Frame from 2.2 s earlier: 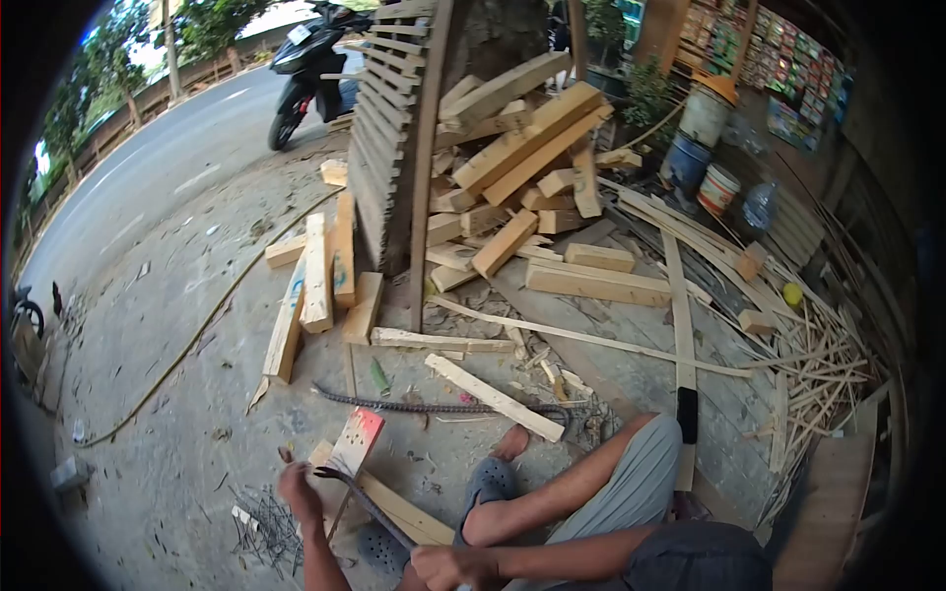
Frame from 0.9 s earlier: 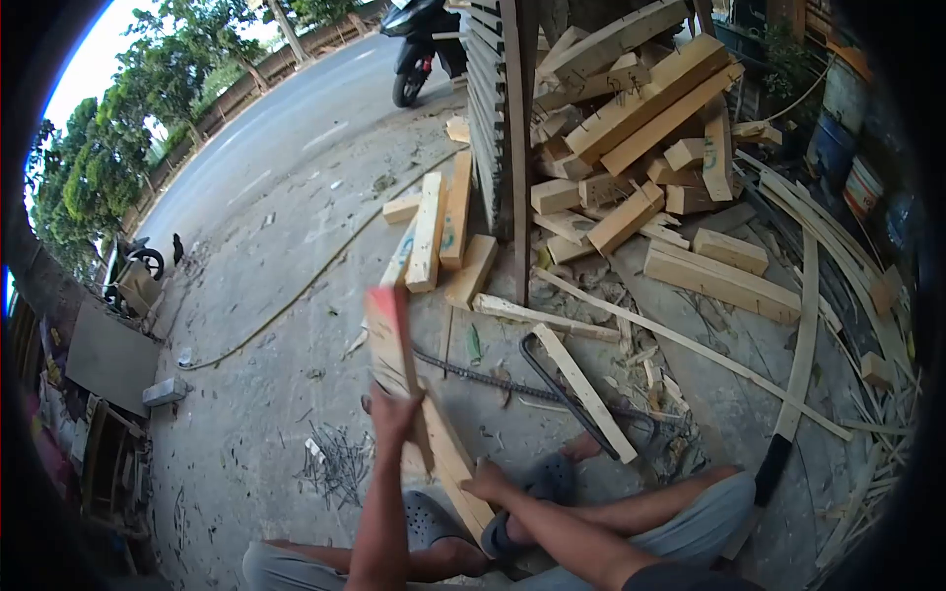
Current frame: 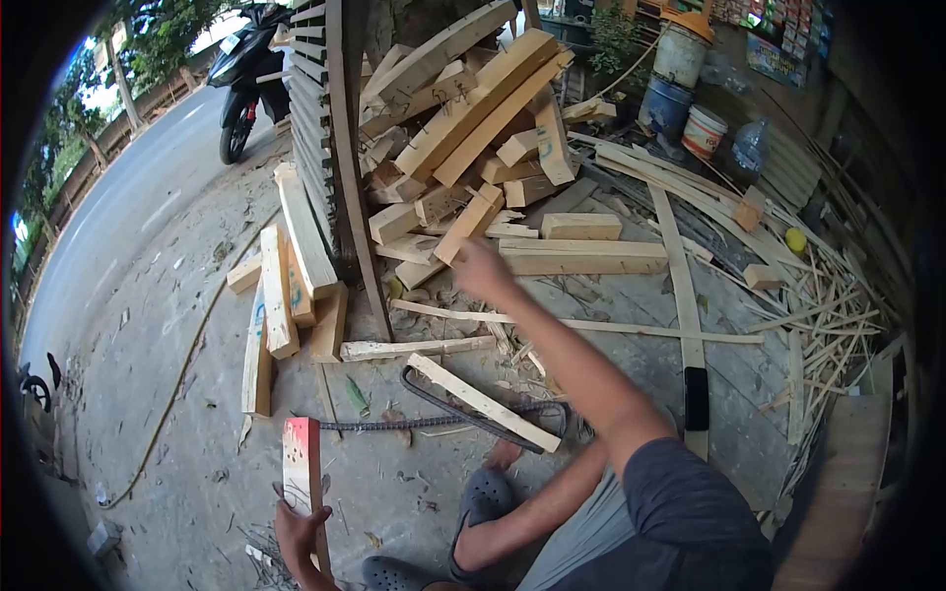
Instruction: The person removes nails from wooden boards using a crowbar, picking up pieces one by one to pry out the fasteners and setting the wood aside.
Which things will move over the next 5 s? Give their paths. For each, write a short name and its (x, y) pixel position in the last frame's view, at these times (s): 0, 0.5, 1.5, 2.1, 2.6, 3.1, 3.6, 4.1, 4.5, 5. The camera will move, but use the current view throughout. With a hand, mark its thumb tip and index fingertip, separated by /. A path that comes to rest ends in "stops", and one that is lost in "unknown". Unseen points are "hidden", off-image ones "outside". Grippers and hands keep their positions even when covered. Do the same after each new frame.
red-tipped wooden board: (305, 502) (306, 492) (299, 535) (358, 522) (361, 527) (352, 533) (348, 545) stops
dark steel claw crowbar: (466, 417) (466, 417) (466, 417) (463, 406) (450, 436) (340, 480) (268, 542) outside outside (408, 579)
long tan wooden beam: (582, 259) (579, 269) (393, 523) (380, 525) stops
left hand: (327, 514)/(294, 505) (330, 505)/(294, 495) (327, 574)/(285, 540) (376, 539)/(340, 511) (378, 541)/(346, 514) (348, 524)/(348, 539) (337, 542)/(343, 538) (335, 540)/(323, 529) (335, 540)/(333, 528) (376, 555)/(337, 539)
right hand: (458, 264)/(459, 248) (570, 276)/(566, 256) (360, 493)/(363, 479) (506, 444)/(506, 428) (465, 425)/(464, 418) (285, 435)/(305, 447) (177, 489)/(214, 507) outside outside (419, 581)/(452, 585)

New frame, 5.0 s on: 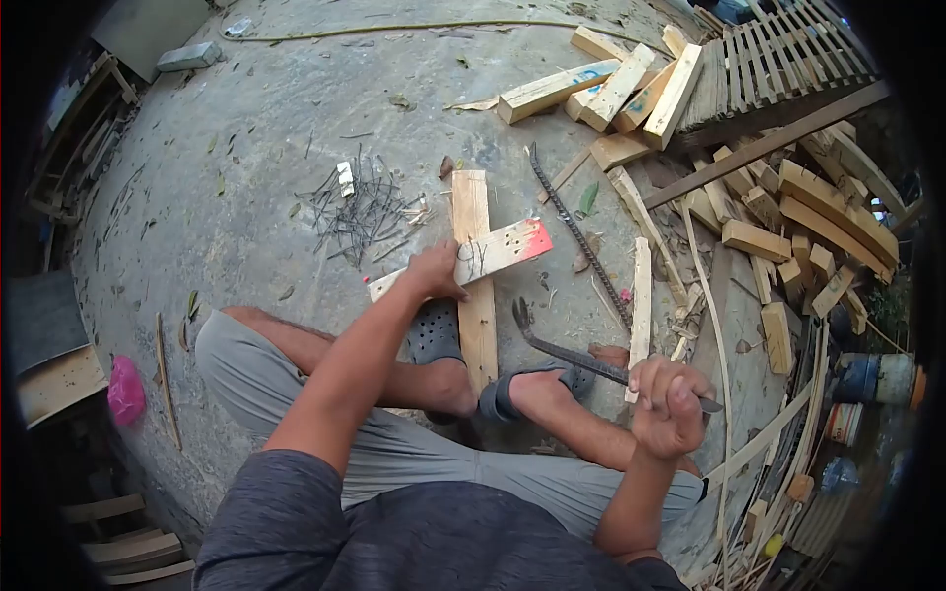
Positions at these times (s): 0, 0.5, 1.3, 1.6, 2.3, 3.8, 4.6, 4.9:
red-tipped wooden board: (461, 264) (460, 295) (462, 297) (463, 299) (461, 295) (483, 290) (495, 239) (479, 262)
dark steel claw crowbar: (594, 365) (575, 314) (516, 318) (498, 336) (499, 198) (668, 353) (675, 347) (669, 355)
left hand: (464, 297)/(451, 250) (450, 307)/(462, 271) (456, 314)/(456, 279) (458, 298)/(456, 280) (500, 314)/(475, 265) (476, 291)/(509, 291) (523, 233)/(499, 235) (496, 263)/(450, 247)
right hand: (684, 385)/(670, 413) (686, 394)/(648, 380) (515, 453)/(539, 441) (499, 474)/(529, 462) (499, 77)/(505, 96) (734, 364)/(714, 378) (734, 339)/(717, 353) (730, 349)/(713, 361)

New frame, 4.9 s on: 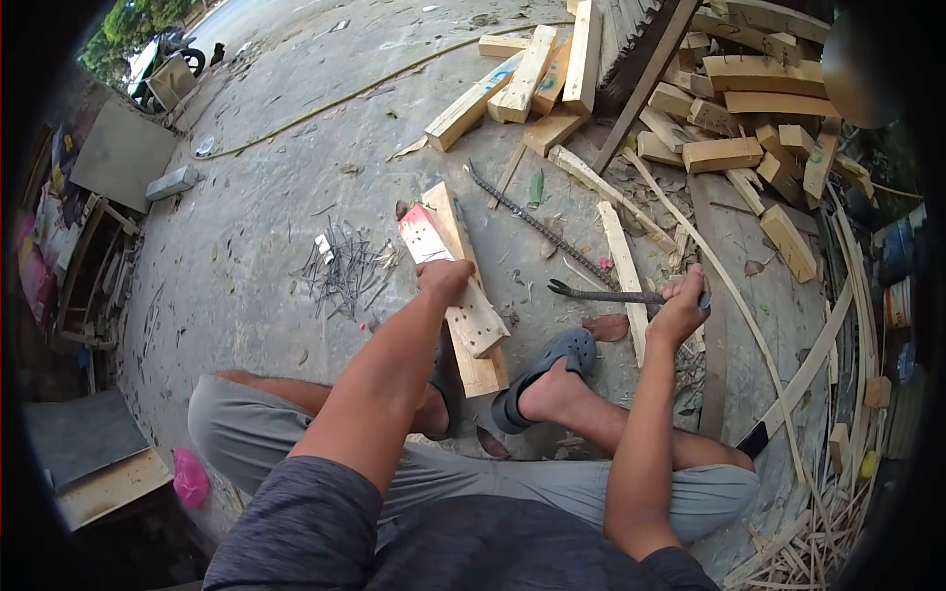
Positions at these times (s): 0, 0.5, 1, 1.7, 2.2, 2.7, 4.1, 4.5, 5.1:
red-tipped wooden board: (451, 281) (460, 312) (440, 256) (435, 284) (431, 273) (430, 271) (424, 262) (423, 261) (413, 225)
dark steel claw crowbar: (621, 297) (601, 284) (575, 275) (455, 196) (432, 213) (442, 303) (426, 252) (456, 309) (612, 261)
left hand: (464, 276)/(423, 277) (481, 305)/(429, 306) (461, 266)/(429, 235) (435, 284)/(434, 266) (445, 267)/(440, 244) (446, 254)/(451, 246) (436, 270)/(433, 231) (410, 230)/(418, 223) (427, 255)/(406, 240)
right hand: (700, 266)/(685, 287) (623, 251)/(621, 249) (624, 217)/(602, 252) (416, 63)/(431, 110) (397, 119)/(408, 166) (403, 401)/(435, 398) (393, 275)/(406, 278) (456, 404)/(474, 413) (661, 299)/(653, 301)

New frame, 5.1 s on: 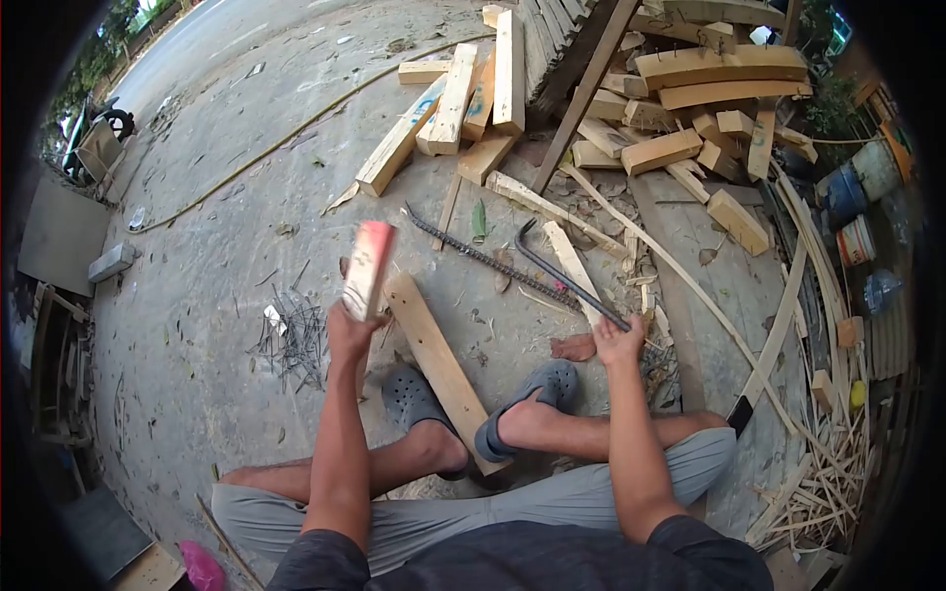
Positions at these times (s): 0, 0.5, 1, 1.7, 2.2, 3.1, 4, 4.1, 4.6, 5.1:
red-tipped wooden board: (364, 288) (320, 291) (362, 308) (447, 305) (438, 311) (447, 357) (448, 350) stops
dark steel claw crowbar: (568, 281) (547, 299) (547, 299) (547, 299) (547, 299) (543, 289) (551, 290) (551, 289) (611, 318) (497, 292)
long tan wooden beam: (445, 369) (445, 372) (487, 102) (403, 69) stops
short wooden block with nails: (738, 222) (738, 222) (738, 222) (738, 222) (717, 218) (440, 321) stops
left hand: (384, 318)/(359, 305) (340, 286)/(307, 289) (379, 292)/(374, 302) (464, 312)/(419, 312) (456, 322)/(421, 315) (438, 391)/(442, 336) (450, 371)/(443, 325) (451, 371)/(442, 327) (442, 356)/(437, 338) (437, 346)/(435, 335)
right hand: (625, 311)/(617, 315) (445, 411)/(465, 366) (470, 113)/(523, 84) (723, 209)/(734, 191) (723, 212)/(738, 195) (536, 353)/(551, 353) (572, 355)/(582, 343) (577, 352)/(584, 344) (663, 290)/(645, 304) (493, 142)/(497, 207)

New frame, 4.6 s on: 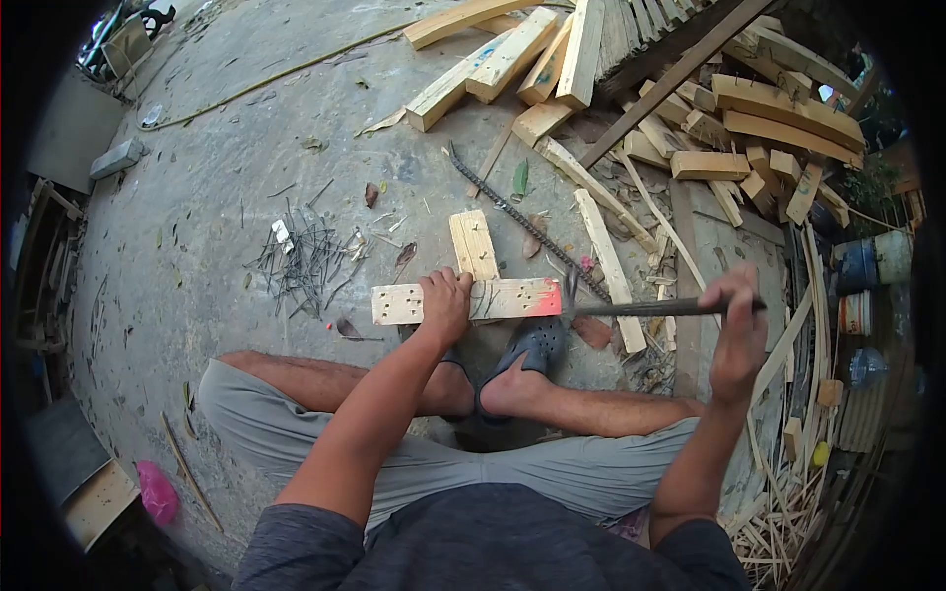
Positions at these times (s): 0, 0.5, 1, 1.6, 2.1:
red-tipped wooden board: (467, 301) (466, 300) (468, 305) (486, 298) (486, 298)
dark steel claw crowbar: (650, 309) (546, 254) (511, 331) (542, 315) (540, 354)
left hand: (459, 307)/(458, 287) (457, 295)/(457, 283) (463, 313)/(461, 293) (486, 202)/(474, 209) (467, 198)/(459, 202)
right hand: (739, 297)/(712, 304) (618, 105)/(599, 169) (526, 419)/(529, 396) (550, 405)/(575, 395) (591, 474)/(607, 467)

